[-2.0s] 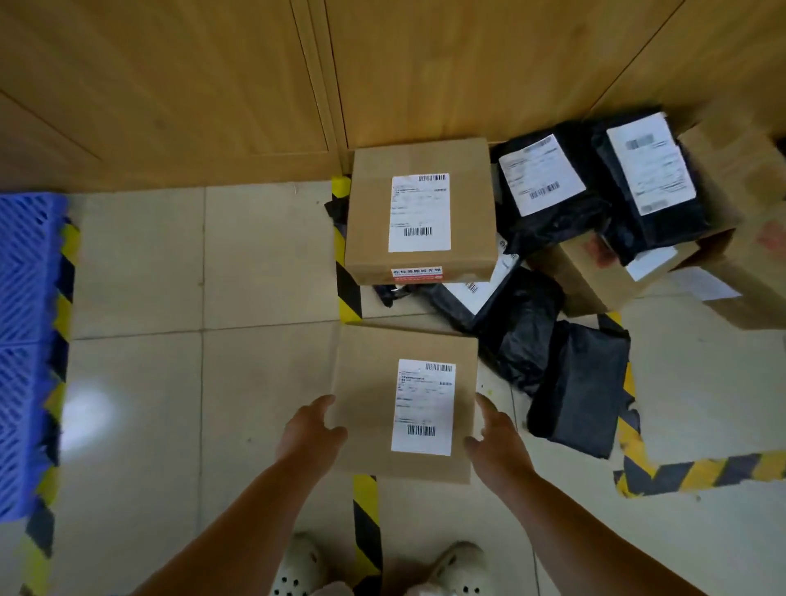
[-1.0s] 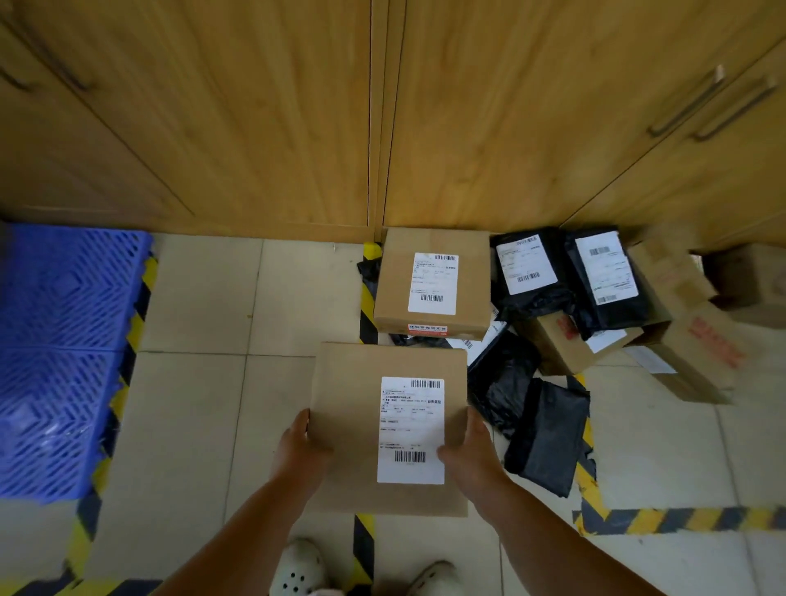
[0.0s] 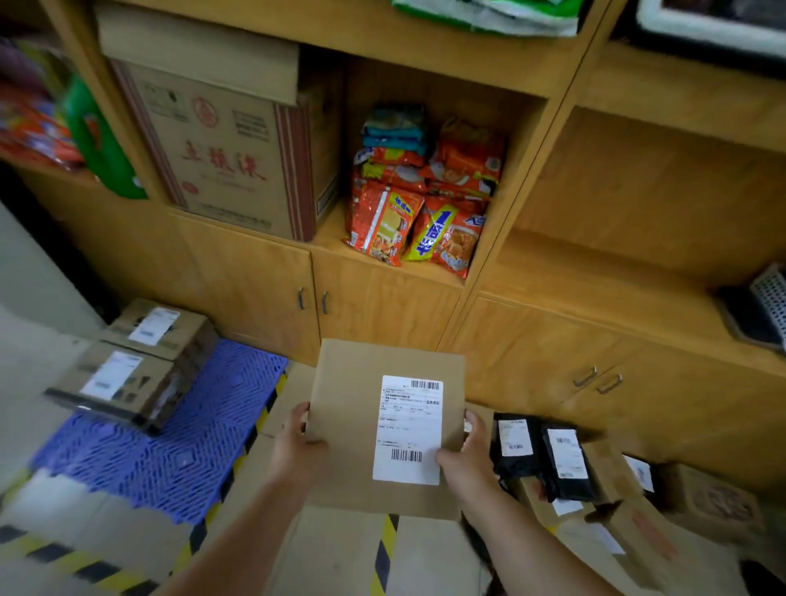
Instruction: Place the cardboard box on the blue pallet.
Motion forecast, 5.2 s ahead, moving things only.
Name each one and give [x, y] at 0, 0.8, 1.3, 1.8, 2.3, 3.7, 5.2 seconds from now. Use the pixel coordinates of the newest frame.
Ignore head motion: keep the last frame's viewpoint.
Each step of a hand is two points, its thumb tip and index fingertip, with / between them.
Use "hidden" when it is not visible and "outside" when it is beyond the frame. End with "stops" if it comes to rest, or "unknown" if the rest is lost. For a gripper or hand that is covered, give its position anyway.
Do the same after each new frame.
flat brown cardboard box with white label: [386, 428] [185, 385] [150, 364] [187, 336] [209, 361] [231, 374] [232, 376]
left hand: [325, 443]/[322, 407] [75, 413]/[84, 376] [48, 370]/[71, 341] [118, 331]/[129, 311] [161, 352]/[172, 332] [188, 347]/[183, 322] [153, 326]/[141, 294]
right hand: [439, 453]/[460, 410] [221, 402]/[267, 357] [169, 380]/[219, 346] [200, 349]/[242, 326] [211, 372]/[250, 356] [234, 389]/[256, 367] [216, 343]/[239, 327]

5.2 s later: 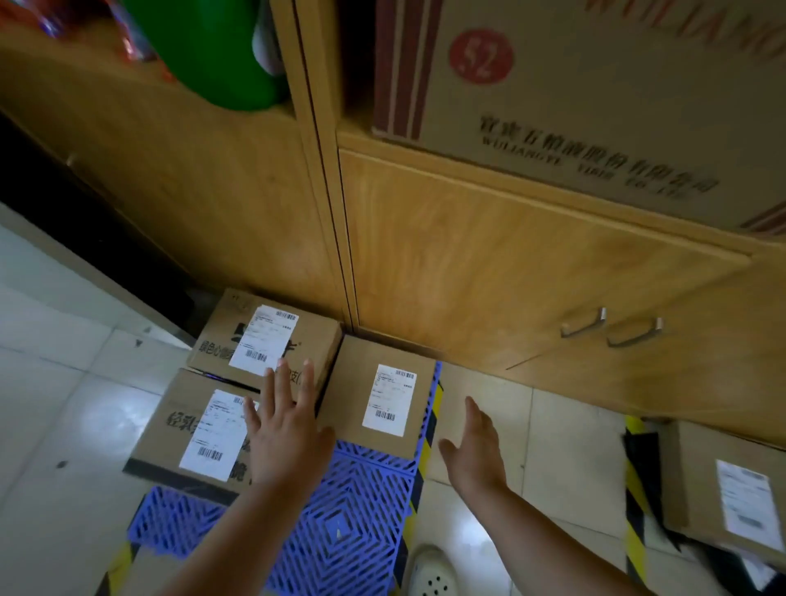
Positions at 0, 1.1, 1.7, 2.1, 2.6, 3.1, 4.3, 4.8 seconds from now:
brown cardboard box with white label and red sticker: [731, 492] [731, 492] [731, 492] [731, 492] [731, 492] [731, 492] [743, 506] outside

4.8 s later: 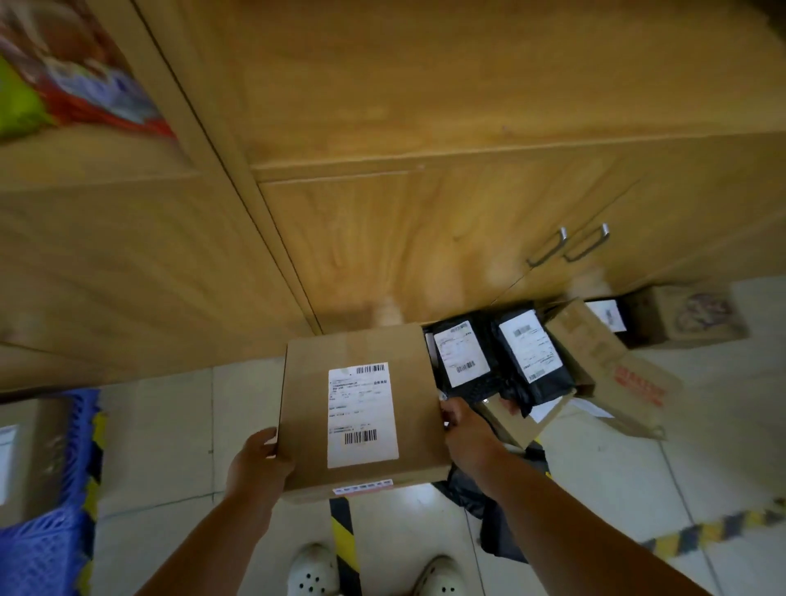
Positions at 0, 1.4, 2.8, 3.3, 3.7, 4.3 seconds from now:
brown cardboard box with white label and red sticker: [362, 410] hidden hidden outside outside outside

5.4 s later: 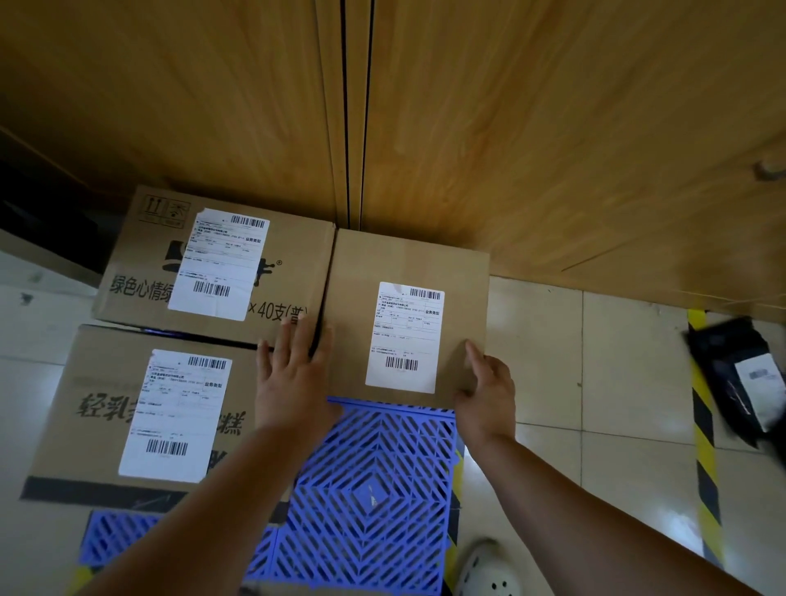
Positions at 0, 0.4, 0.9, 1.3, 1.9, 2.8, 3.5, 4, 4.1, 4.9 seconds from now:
brown cardboard box with white label and red sticker: [405, 320] [405, 316] [408, 320] [408, 319] [408, 321] [411, 313] [410, 314] [423, 313] stops
left hand: [342, 391]/[322, 311] [338, 388]/[309, 317] [181, 295]/[82, 258] [167, 322]/[105, 286] [152, 323]/[67, 270] [112, 305]/[106, 306] [154, 324]/[105, 267] [224, 429]/[183, 297] [255, 464]/[213, 297] unknown
right hand: [469, 395]/[467, 340] [463, 394]/[467, 339] [347, 364]/[361, 302] [344, 366]/[355, 304] [342, 369]/[353, 305] [345, 370]/[355, 308] [349, 369]/[357, 308] [468, 398]/[439, 332] [553, 418]/[515, 332] unknown

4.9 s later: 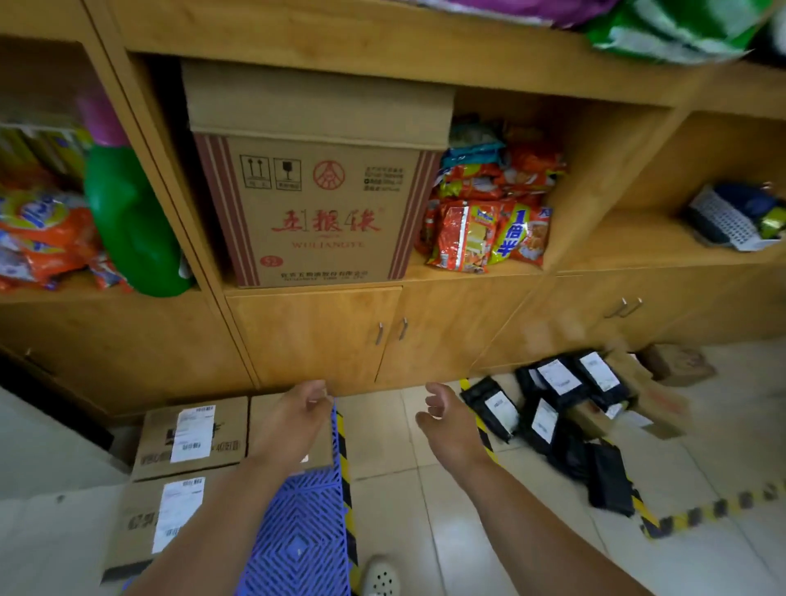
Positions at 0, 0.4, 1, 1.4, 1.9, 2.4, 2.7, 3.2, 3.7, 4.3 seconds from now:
left hand: [328, 393]/[324, 377] [441, 431]/[437, 411] [764, 515]/[744, 490] outside outside outside outside outside outside/[768, 349] [689, 381]/[674, 378]
right hand: [420, 411]/[425, 383] [566, 513]/[564, 473] outside outside outside outside outside outside outside [729, 389]/[718, 388]

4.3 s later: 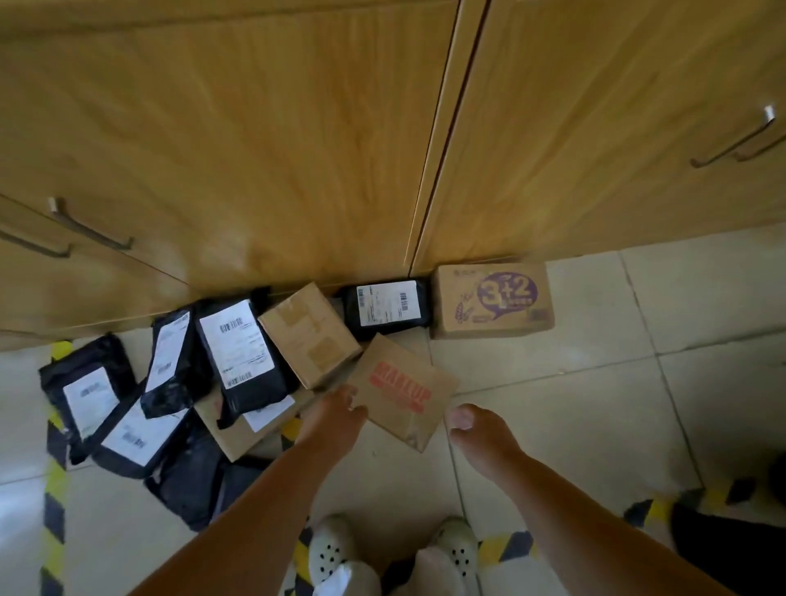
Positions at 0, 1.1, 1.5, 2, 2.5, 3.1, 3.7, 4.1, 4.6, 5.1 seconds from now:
cardboard box with red MAKEUP print: [399, 391] [438, 393] [448, 363] [240, 302] hidden hidden hidden hidden hidden hidden
left hand: [359, 401]/[351, 381] [386, 391]/[374, 344] [348, 374]/[341, 308] unknown
right hand: [451, 428]/[447, 412] [475, 406]/[478, 406] [617, 304]/[581, 357] unknown

